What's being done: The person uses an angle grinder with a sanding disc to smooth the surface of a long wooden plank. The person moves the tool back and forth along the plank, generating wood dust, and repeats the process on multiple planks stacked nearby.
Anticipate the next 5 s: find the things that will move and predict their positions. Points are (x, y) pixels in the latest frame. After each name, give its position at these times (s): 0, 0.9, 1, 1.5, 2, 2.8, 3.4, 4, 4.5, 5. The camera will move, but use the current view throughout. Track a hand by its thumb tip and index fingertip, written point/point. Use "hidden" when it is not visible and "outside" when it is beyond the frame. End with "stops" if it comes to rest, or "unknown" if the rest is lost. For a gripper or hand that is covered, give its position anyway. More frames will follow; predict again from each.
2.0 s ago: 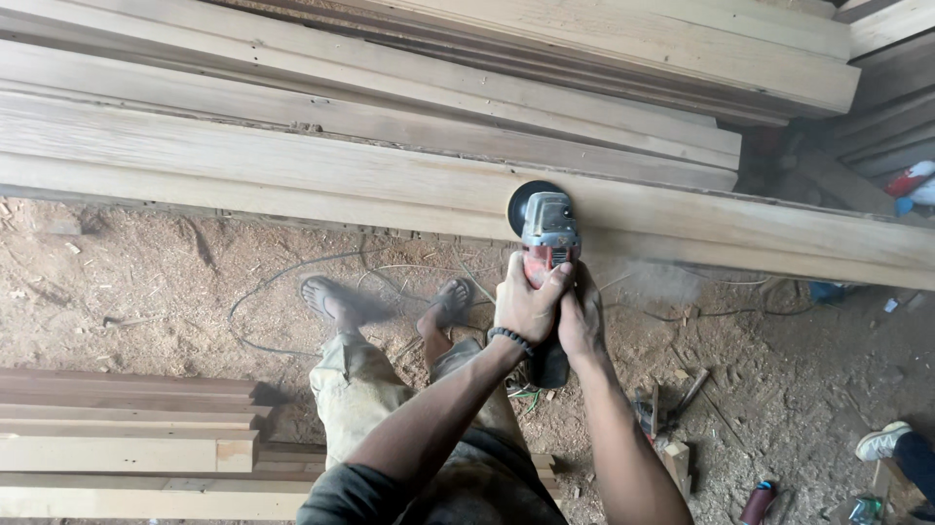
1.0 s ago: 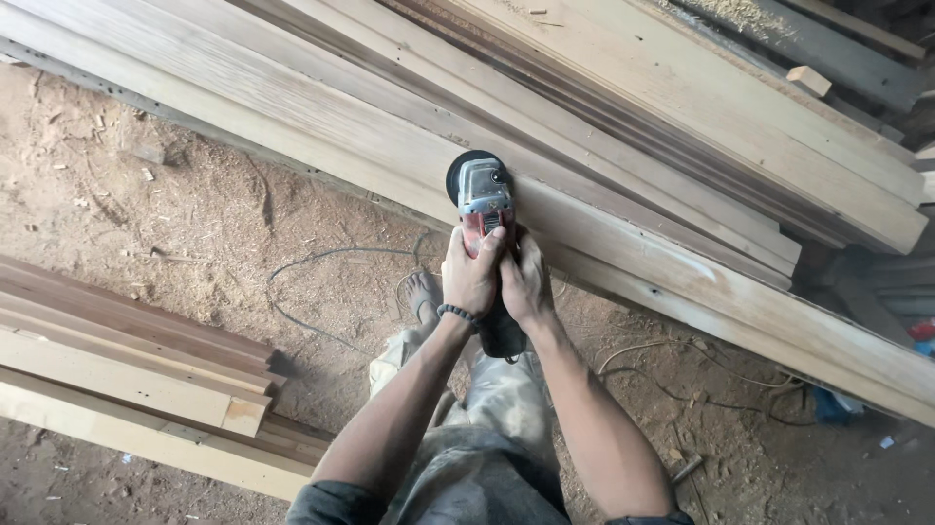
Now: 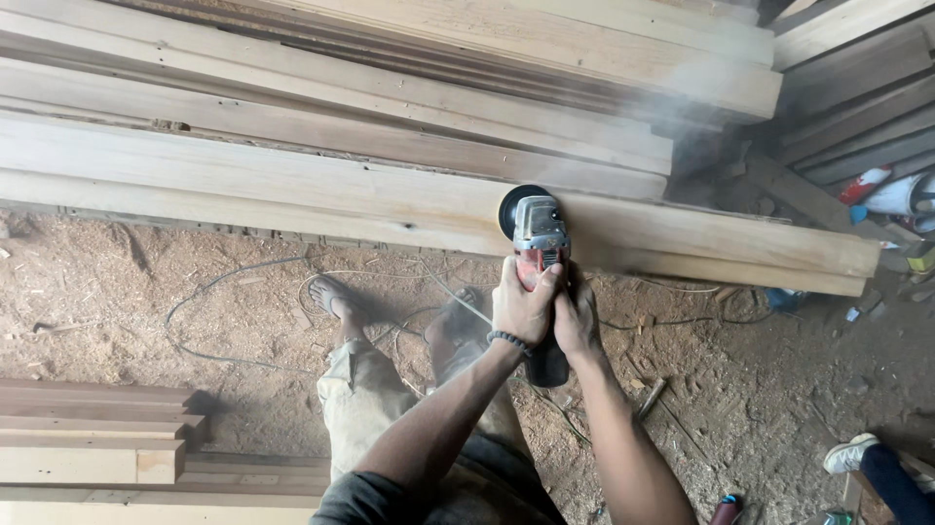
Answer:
red and grey angle grinder: (539, 248) (352, 229) (321, 220) (477, 241) (625, 260) (606, 258) (473, 223) (629, 241) (704, 252) (770, 268)
left hand: (562, 272)/(534, 282) (367, 247)/(367, 262) (337, 243)/(339, 258) (496, 264)/(476, 277) (654, 284)/(616, 291) (636, 280)/(599, 291) (495, 241)/(479, 260) (660, 263)/(625, 276) (741, 273)/(699, 284) (808, 292)/(756, 298)
right hand: (564, 274)/(554, 266) (371, 245)/(376, 240) (338, 244)/(346, 237) (499, 264)/(492, 256) (645, 284)/(627, 272) (627, 280)/(611, 276) (494, 246)/(491, 238) (652, 261)/(632, 255) (726, 277)/(708, 265) (788, 292)/(764, 282)

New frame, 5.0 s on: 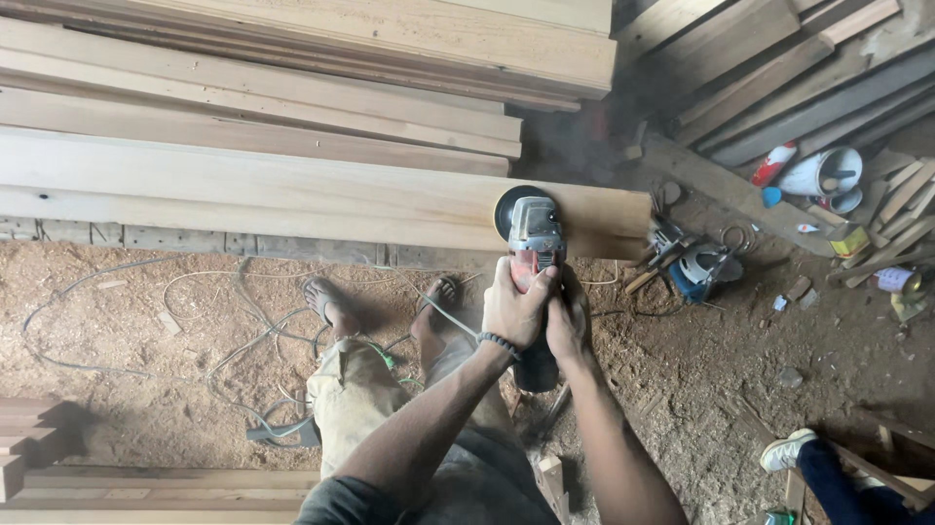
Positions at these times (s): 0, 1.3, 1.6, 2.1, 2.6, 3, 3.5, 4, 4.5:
red and grey angle grinder: (535, 251) (440, 288) (364, 272) (372, 276) (503, 294) (567, 300) (643, 309) (561, 296) (524, 280)
left hand: (556, 276)/(527, 285) (457, 310)/(456, 300) (376, 293)/(373, 305) (387, 298)/(384, 311) (528, 318)/(504, 328) (595, 326)/(563, 332) (674, 343)/(631, 342) (585, 322)/(556, 328) (549, 300)/(525, 311)
right hand: (553, 277)/(543, 268) (433, 317)/(436, 315) (384, 290)/(384, 285) (393, 297)/(396, 288) (529, 317)/(519, 307) (588, 322)/(579, 306) (661, 339)/(647, 326) (584, 319)/(573, 309) (547, 309)/(539, 294)

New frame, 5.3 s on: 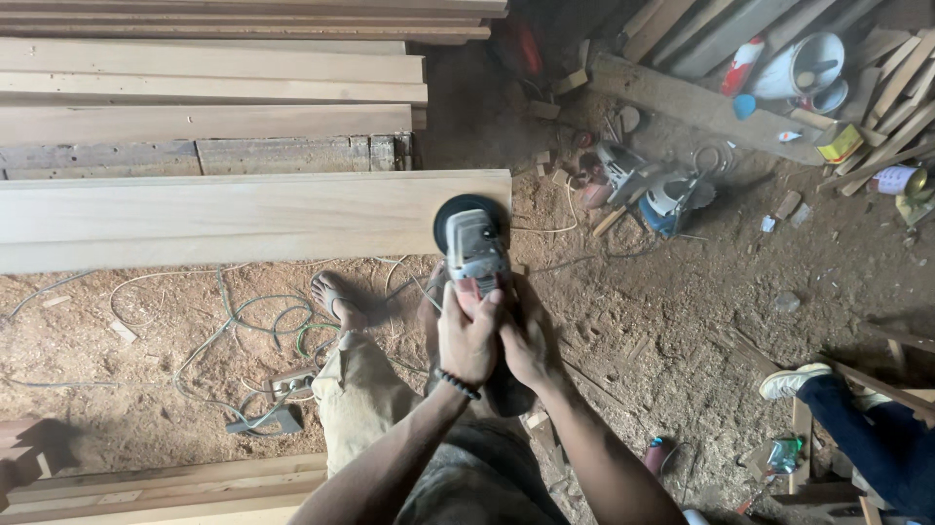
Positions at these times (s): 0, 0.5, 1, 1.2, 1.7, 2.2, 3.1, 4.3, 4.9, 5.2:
red and grey angle grinder: (478, 268) (501, 252) (319, 241) (221, 238) outside outside outside outside outside outside
left hand: (504, 289)/(480, 297) (522, 280)/(497, 287) (326, 264)/(333, 278) (216, 262)/(244, 274) outside outside outside outside outside outside
right hand: (498, 306)/(495, 286) (523, 276)/(516, 273) (346, 255)/(354, 257) (248, 250)/(265, 252) outside outside outside outside outside outside

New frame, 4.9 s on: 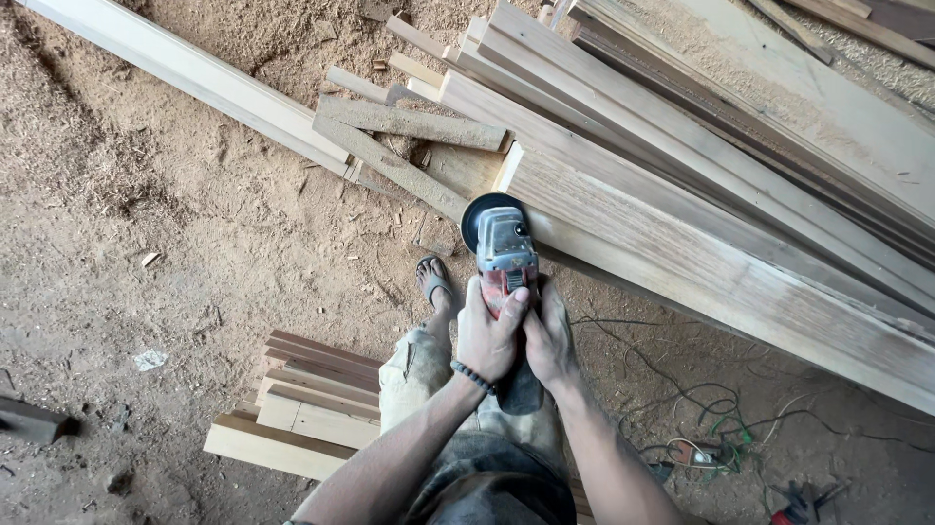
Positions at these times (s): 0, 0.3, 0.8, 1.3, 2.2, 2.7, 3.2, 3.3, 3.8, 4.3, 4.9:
red and grey angle grinder: (505, 265) (547, 280) (663, 328) (582, 298) (588, 299) (672, 337) (741, 366) (721, 354) (600, 297) (506, 256) (572, 290)
left hand: (527, 297)/(501, 300) (570, 315)/(538, 315) (693, 369)/(645, 358) (605, 334)/(572, 330) (614, 333)/(579, 332) (700, 374)/(656, 366) (779, 407)/(720, 392) (756, 395)/(704, 383) (626, 331)/(589, 329) (527, 283)/(503, 290) (598, 323)/(563, 321)
right hand: (526, 298)/(522, 287) (567, 314)/(558, 308) (671, 359)/(668, 348) (597, 332)/(588, 329) (605, 335)/(596, 326) (687, 371)/(669, 363) (747, 398)/(728, 386) (723, 385)/(708, 374) (617, 329)/(604, 327) (529, 288)/(522, 280) (591, 324)/(581, 315)

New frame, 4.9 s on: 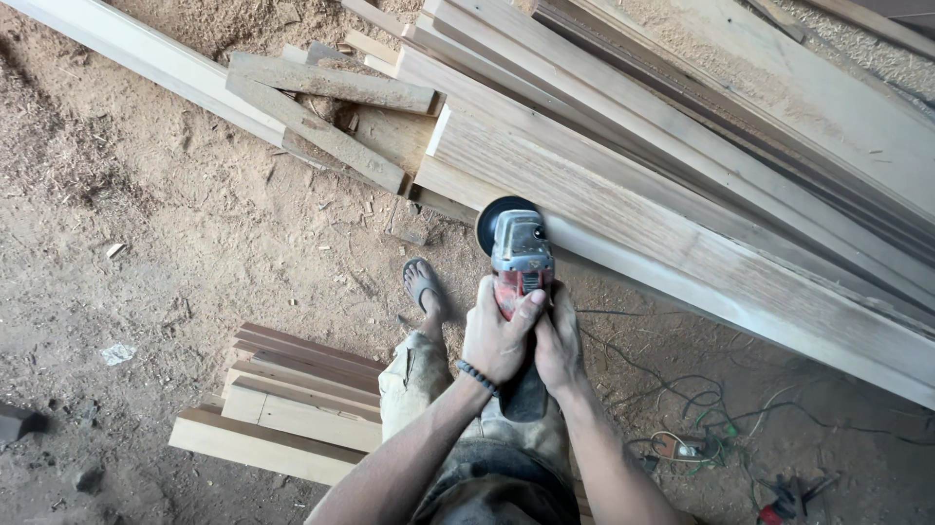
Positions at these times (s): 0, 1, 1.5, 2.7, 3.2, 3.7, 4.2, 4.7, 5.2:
red and grey angle grinder: (522, 268) (625, 310) (749, 367) (568, 296) (686, 347) (787, 387) (728, 363) (607, 311) (622, 318)
left hand: (542, 299)/(512, 300) (650, 341)/(612, 338) (788, 410)/(728, 394) (587, 326)/(557, 331) (715, 382)/(673, 375) (826, 431)/(767, 413) (766, 401)/(714, 390) (636, 339)/(600, 340) (647, 349)/(611, 349)
right hand: (542, 304)/(535, 296) (641, 339)/(627, 336) (755, 404)/(737, 393) (593, 331)/(582, 322) (702, 381)/(686, 372) (796, 420)/(773, 411) (736, 391)/(719, 383) (631, 336)/(616, 329) (648, 348)/(633, 337)

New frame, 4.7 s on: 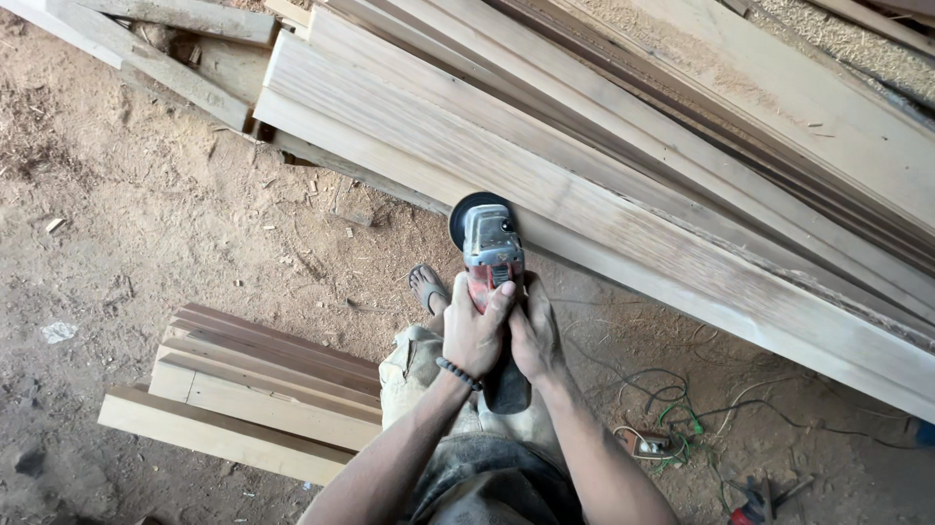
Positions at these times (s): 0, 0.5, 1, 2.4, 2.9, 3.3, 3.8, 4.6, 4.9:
red and grey angle grinder: (492, 262) (509, 272) (621, 323) (653, 330) (588, 307) (697, 359) (785, 397) (718, 362) (622, 323)
left hand: (512, 289)/(487, 295) (527, 301)/(502, 306) (643, 357)/(608, 356) (679, 365)/(638, 360) (615, 334)/(583, 335) (723, 394)/(683, 386) (822, 437)/(769, 422) (754, 397)/(705, 388) (653, 354)/(613, 352)
right hand: (515, 288)/(508, 285) (533, 301)/(525, 294) (639, 358)/(627, 347) (670, 359)/(655, 356) (613, 337)/(603, 327) (720, 391)/(702, 381) (800, 426)/(777, 416) (732, 392)/(717, 388) (636, 352)/(631, 351)

